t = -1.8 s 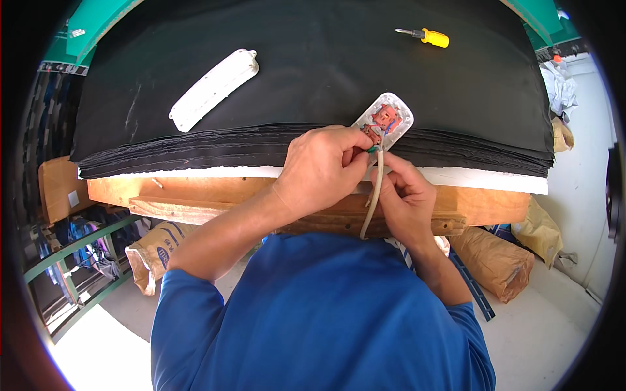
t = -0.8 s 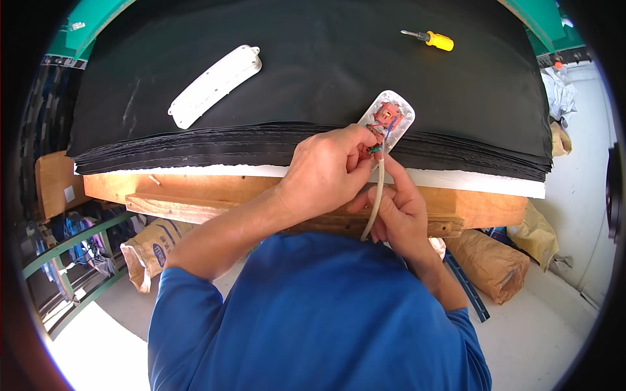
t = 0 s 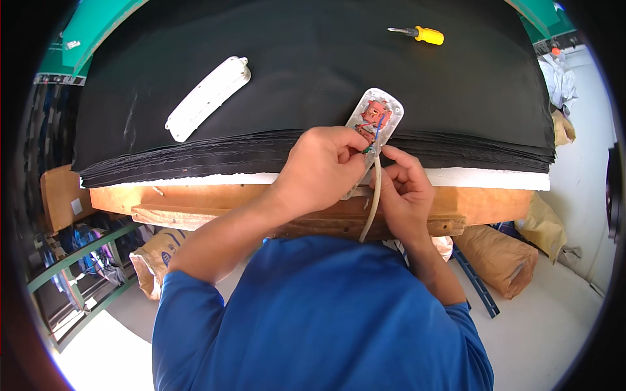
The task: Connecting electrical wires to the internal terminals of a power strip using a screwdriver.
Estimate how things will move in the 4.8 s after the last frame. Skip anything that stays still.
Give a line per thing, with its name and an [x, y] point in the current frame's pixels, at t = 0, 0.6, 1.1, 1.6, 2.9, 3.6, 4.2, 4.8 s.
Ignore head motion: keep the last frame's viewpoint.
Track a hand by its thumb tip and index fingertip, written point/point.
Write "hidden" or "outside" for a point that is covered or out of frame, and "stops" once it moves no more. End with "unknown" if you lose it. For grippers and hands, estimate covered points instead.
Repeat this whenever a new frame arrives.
open white power strip with red terminals: [367, 136] [359, 138] [363, 138] [358, 134] [355, 125] stops
yellow-handled screwdriver: [420, 34] [420, 34] [420, 34] [420, 34] [398, 148] [403, 142] [394, 144] [426, 122]
off-white power cord: [377, 195] [364, 194] [368, 199] [367, 194] stops
left hand: [362, 157]/[364, 153] [352, 151]/[355, 145] [356, 154]/[358, 152] [354, 143]/[356, 144] [346, 138]/[348, 140] [346, 140]/[350, 141] [342, 146]/[350, 132] [353, 152]/[354, 145]
right hand: [374, 173]/[381, 147] [355, 171]/[364, 142] [359, 165]/[375, 143] [408, 132]/[420, 110] [403, 158]/[401, 140] [404, 153]/[404, 135] [400, 149]/[398, 131] [426, 128]/[430, 112]

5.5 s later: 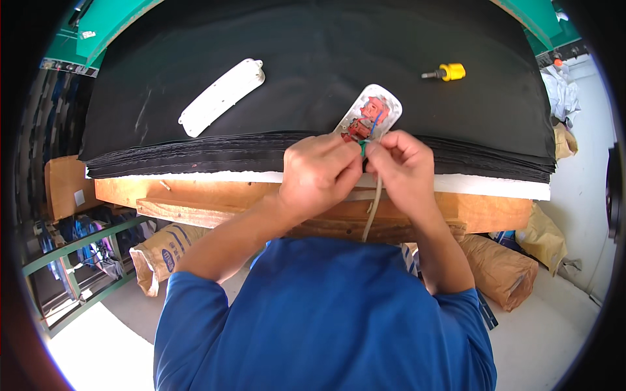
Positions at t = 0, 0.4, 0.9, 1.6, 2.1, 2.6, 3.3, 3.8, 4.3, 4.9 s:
off-white power cord: [378, 195] [374, 196] [373, 193] [367, 191] [361, 193] [360, 193] [363, 192] [367, 190] stops
left hand: [352, 155]/[355, 153] [347, 137]/[342, 140] [340, 126]/[334, 126] [351, 146]/[354, 140] [352, 144]/[356, 140] [352, 143]/[357, 141] [354, 141]/[356, 136] [355, 142]/[358, 138] [357, 149]/[358, 136] [357, 150]/[356, 140]
right hand: [366, 145]/[368, 147] [363, 147]/[370, 155] [364, 146]/[367, 150] [372, 154]/[363, 146] [359, 155]/[363, 136] [360, 148]/[367, 133] [366, 144]/[371, 138] [372, 144]/[378, 141] [373, 139]/[367, 151] [384, 138]/[364, 144]

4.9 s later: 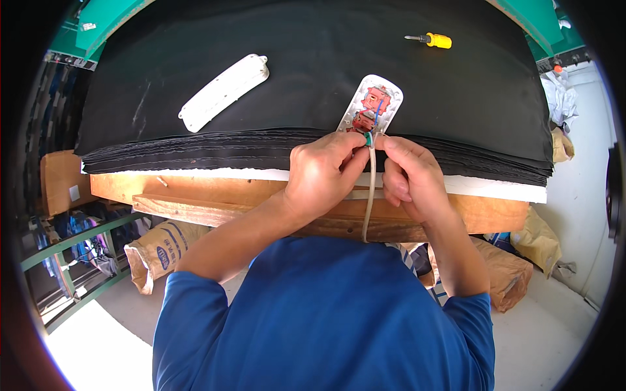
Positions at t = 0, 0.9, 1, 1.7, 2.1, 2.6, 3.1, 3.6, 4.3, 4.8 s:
left hand: [362, 149]/[361, 140] [355, 134]/[350, 135] [354, 129]/[348, 132] [353, 139]/[355, 131] [355, 142]/[353, 131] [356, 137]/[355, 130] [355, 138]/[352, 123] [355, 136]/[354, 128] [351, 139]/[347, 107] [341, 146]/[339, 114]
right hand: [389, 138]/[368, 144] [371, 154]/[370, 146] [371, 154]/[370, 147] [366, 153]/[365, 143] [364, 151]/[367, 139] [364, 152]/[371, 139] [366, 148]/[376, 137] [364, 153]/[374, 139] [371, 154]/[380, 120] [370, 139]/[362, 122]

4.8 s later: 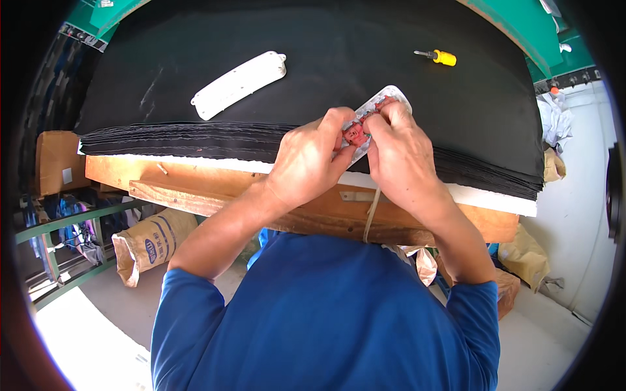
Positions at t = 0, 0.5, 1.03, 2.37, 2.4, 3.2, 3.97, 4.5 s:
open white power strip with red terminals: [363, 125] [370, 128] [377, 118] [385, 118] [384, 117] [379, 108] stops
off-white power cord: [377, 198] [380, 190] [418, 176] [400, 188] [401, 187] [378, 178] stops
left hand: [348, 148]/[350, 117] [321, 144]/[321, 126] [356, 168]/[346, 139] [363, 155]/[371, 117] [365, 155]/[371, 118] [361, 131]/[359, 107] [359, 121]/[357, 116] [358, 121]/[357, 115]
right hand: [376, 143]/[370, 126] [381, 196]/[390, 166] [415, 162]/[416, 150] [398, 203]/[396, 191] [398, 203]/[396, 193] [379, 162]/[382, 158] [379, 121]/[377, 111] [379, 124]/[376, 113]

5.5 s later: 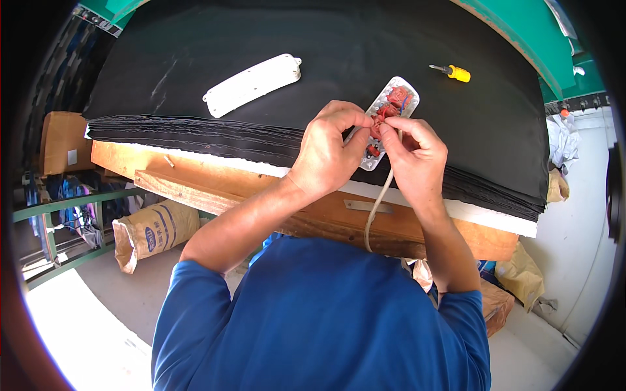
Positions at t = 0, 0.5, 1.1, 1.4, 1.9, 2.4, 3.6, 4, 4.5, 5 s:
left hand: [363, 131]/[366, 125] [363, 133]/[367, 125] [363, 136]/[371, 126] [362, 140]/[367, 125] [362, 144]/[365, 133] [361, 134]/[368, 126] [357, 137]/[367, 124] [356, 139]/[361, 133] [355, 141]/[361, 130] [354, 150]/[366, 135]
right hand: [382, 129]/[386, 122] [382, 129]/[384, 122] [379, 136]/[380, 127] [376, 138]/[377, 130] [376, 138]/[376, 129] [375, 140]/[375, 130] [372, 140]/[373, 131] [372, 140]/[371, 130] stops

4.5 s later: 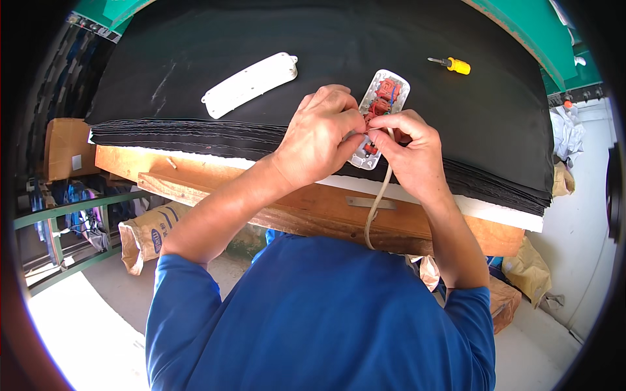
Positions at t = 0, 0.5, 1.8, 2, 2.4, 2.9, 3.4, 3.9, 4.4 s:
left hand: [354, 137]/[360, 126] [353, 147]/[365, 131] [357, 130]/[358, 126] [357, 129]/[357, 126] [357, 130]/[362, 123] [357, 129]/[361, 121] [354, 122]/[351, 121] [351, 122]/[353, 118] [356, 123]/[356, 117]
right hand: [371, 135]/[370, 124] [372, 134]/[370, 121] [372, 134]/[371, 127] [372, 133]/[370, 127] [373, 134]/[371, 126] [376, 125]/[374, 111] [372, 133]/[371, 122] stops

